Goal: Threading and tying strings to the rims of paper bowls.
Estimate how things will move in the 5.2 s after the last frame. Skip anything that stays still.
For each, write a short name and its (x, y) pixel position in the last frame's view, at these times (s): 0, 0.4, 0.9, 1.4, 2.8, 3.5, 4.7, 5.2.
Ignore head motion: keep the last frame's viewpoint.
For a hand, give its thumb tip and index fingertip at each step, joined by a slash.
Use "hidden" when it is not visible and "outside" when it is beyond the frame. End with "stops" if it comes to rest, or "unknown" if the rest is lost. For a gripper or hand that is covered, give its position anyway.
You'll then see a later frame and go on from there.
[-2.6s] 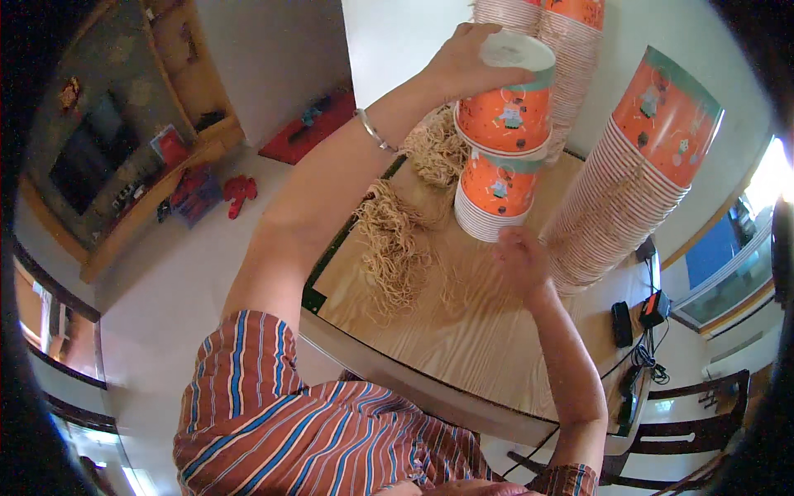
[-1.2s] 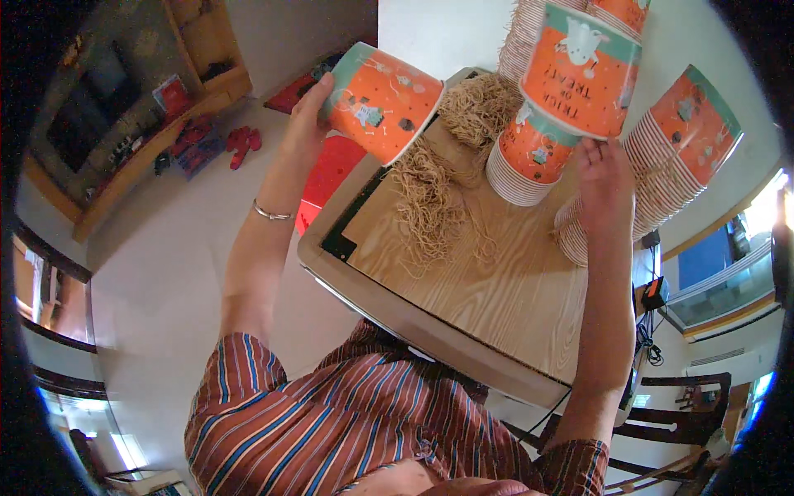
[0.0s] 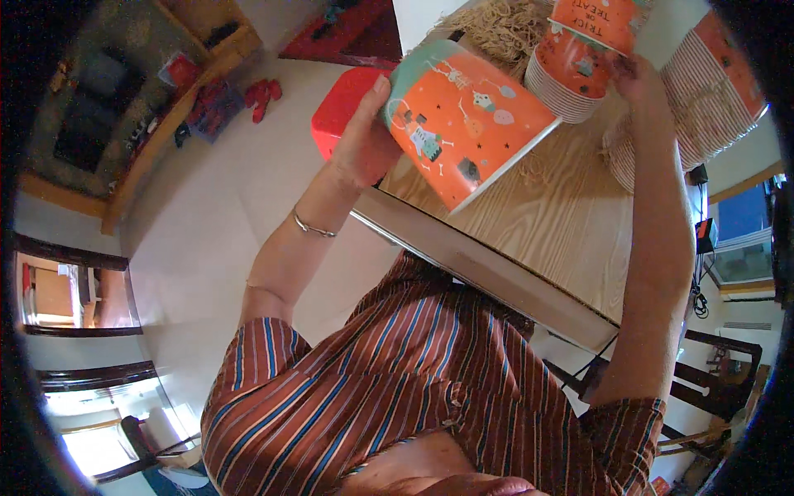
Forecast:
orange Halloween paper bowl: (466, 122) (515, 156) (551, 193) (648, 227) (604, 208) stops
orange Halloween paper bowl: (598, 17) (592, 20) (586, 47) stops
piece of tan twine: hidden hidden hidden hidden (497, 118) (615, 95) (677, 223) (650, 199)
left hand: (383, 74)/(430, 74) (428, 101)/(483, 105) (469, 143)/(520, 154) (542, 210)/(551, 219) (501, 93)/(496, 97) (539, 67)/(545, 62) (535, 107)/(548, 95) (642, 103)/(624, 130)
right hand: (619, 55)/(616, 49) (621, 51)/(614, 47) (640, 148)/(621, 134) (689, 224)/(696, 205) (544, 121)/(542, 97) (671, 128)/(652, 131) (707, 167)/(697, 159) (661, 196)/(652, 190)

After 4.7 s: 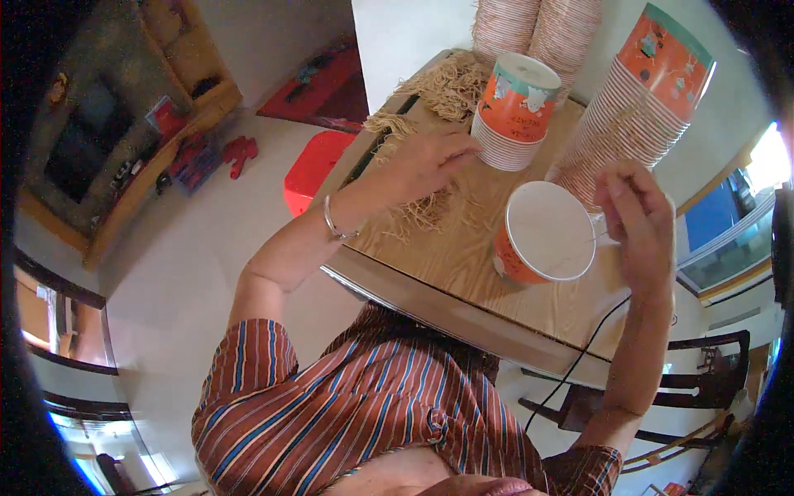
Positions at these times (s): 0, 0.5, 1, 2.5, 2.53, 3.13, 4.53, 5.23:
orange Halloween paper bowl: (543, 236) (543, 236) (543, 236) (543, 236) (543, 236) (543, 236) (550, 269) (549, 270)
piece of tan twine: (593, 236) (562, 221) (554, 231) (549, 229) (548, 230) (549, 231) (537, 274) (536, 274)
left hand: (466, 163)/(477, 151) (539, 144)/(536, 170) (559, 187)/(530, 222) (552, 198)/(547, 206) (550, 199)/(547, 204) (540, 198)/(535, 197) (504, 244)/(512, 232) (499, 246)/(507, 238)
right hand: (615, 179)/(605, 175) (574, 217)/(563, 214) (567, 230)/(557, 225) (563, 206)/(563, 208) (562, 207)/(562, 209) (556, 205)/(560, 203) (528, 248)/(526, 251) (522, 249)/(521, 253)

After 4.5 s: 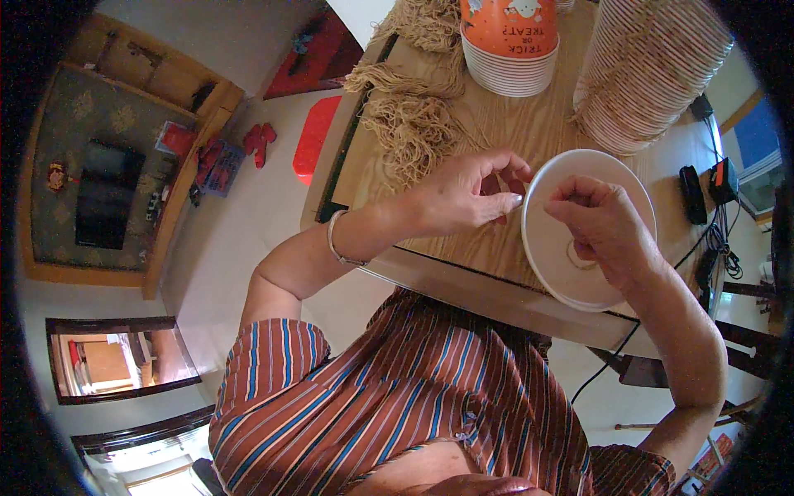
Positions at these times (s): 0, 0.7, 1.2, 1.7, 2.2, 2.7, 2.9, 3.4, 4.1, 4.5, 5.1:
piece of tan twine: (568, 238) (566, 240) (566, 234) (555, 221) (550, 206) (555, 218) (566, 236) (542, 217) (536, 211) (530, 207) (526, 207)
left hand: (519, 202)/(529, 182) (514, 205)/(525, 191) (522, 175)/(527, 177) (536, 202)/(527, 208) (534, 201)/(526, 200) (532, 200)/(531, 195) (524, 195)/(527, 191) (507, 206)/(514, 193) (510, 209)/(520, 194) (512, 208)/(520, 194) (509, 208)/(517, 200)
right hand: (552, 204)/(551, 208) (544, 207)/(543, 212) (554, 210)/(553, 213) (551, 213)/(552, 213) (553, 210)/(560, 200) (554, 204)/(555, 205) (556, 205)/(556, 208) (545, 211)/(543, 219) (537, 208)/(538, 213) (535, 205)/(537, 209) (532, 204)/(529, 209)

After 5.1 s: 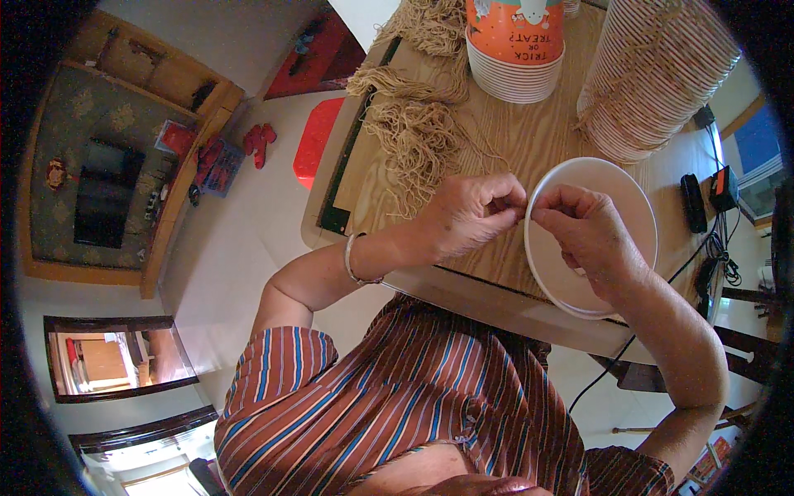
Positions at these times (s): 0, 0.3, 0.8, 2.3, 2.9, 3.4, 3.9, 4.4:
orange Halloween paper bowl: (588, 238) (589, 237) (581, 242) (539, 270) (533, 293) stops
piece of tan twine: (531, 217) (532, 216) (539, 223) (562, 240) (561, 255) (567, 254) (556, 248) (565, 242)
left hand: (514, 217)/(522, 209) (514, 214)/(520, 210) (515, 172)/(521, 169) (582, 185)/(587, 178) (548, 243)/(558, 236) (552, 250)/(552, 237) (535, 223)/(534, 217) (555, 207)/(550, 198)
right hand: (537, 214)/(534, 218) (537, 212)/(534, 215) (533, 218)/(536, 223) (553, 207)/(563, 204) (563, 199)/(557, 216) (564, 205)/(554, 222) (554, 218)/(552, 222) (566, 217)/(570, 213)

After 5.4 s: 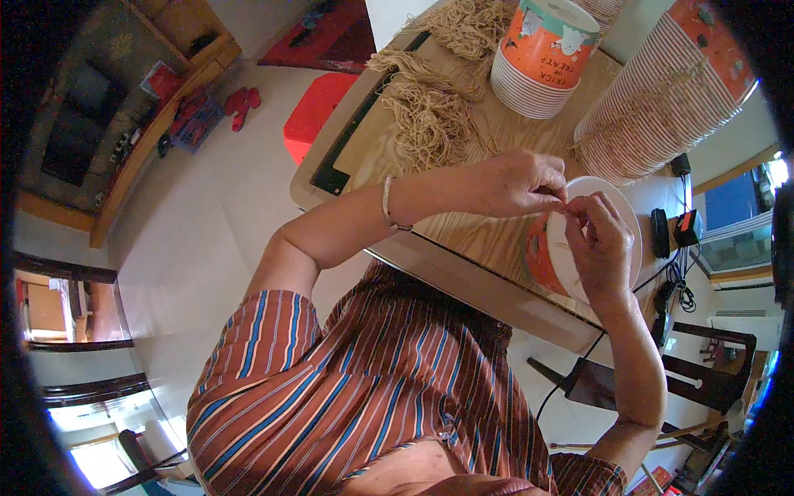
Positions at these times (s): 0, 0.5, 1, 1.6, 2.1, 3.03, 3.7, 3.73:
piece of tan twine: (566, 218) (567, 245) (566, 245) (572, 237) (566, 213) (569, 209) (571, 239) (571, 239)

